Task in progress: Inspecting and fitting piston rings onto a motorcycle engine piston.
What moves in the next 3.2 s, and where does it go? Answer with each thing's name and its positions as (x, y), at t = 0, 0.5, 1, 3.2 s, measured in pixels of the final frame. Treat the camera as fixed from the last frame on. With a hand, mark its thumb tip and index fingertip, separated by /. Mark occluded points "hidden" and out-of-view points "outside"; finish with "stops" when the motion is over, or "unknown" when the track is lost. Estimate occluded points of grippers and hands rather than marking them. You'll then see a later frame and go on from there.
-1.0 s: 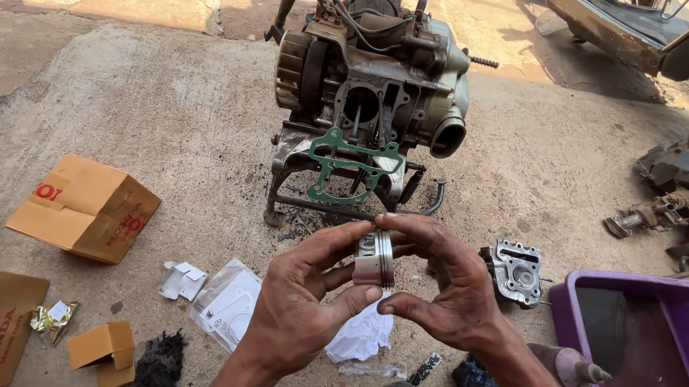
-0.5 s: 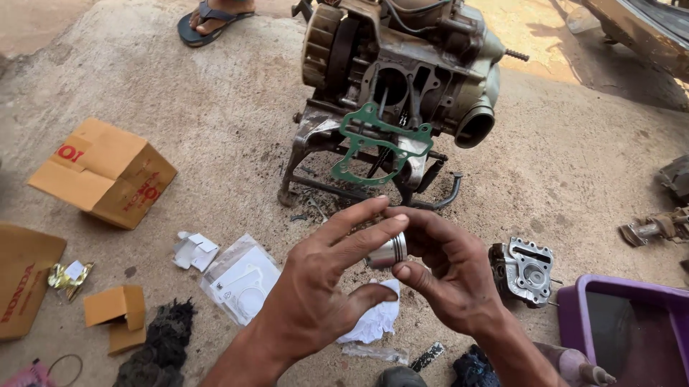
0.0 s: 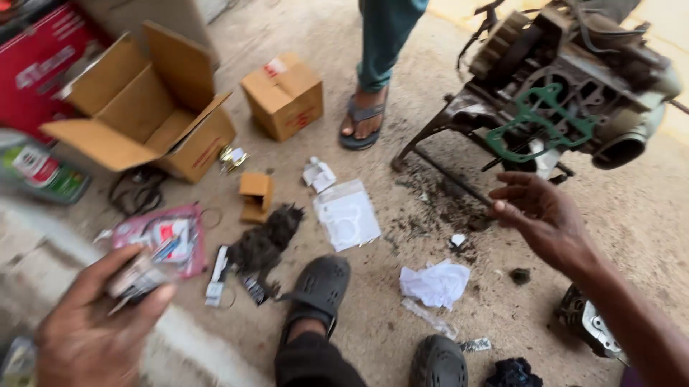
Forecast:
silver piston with rings: (140, 276) (157, 349) outside hidden
small black sealant tube: (253, 287) (253, 287) (253, 287) (282, 263)
left hand: (172, 296)/(148, 257) outside outside/(175, 385) (291, 273)/(280, 259)
right hand: (499, 200)/(500, 176) (487, 188)/(499, 170) (507, 214)/(517, 197) outside/(456, 298)

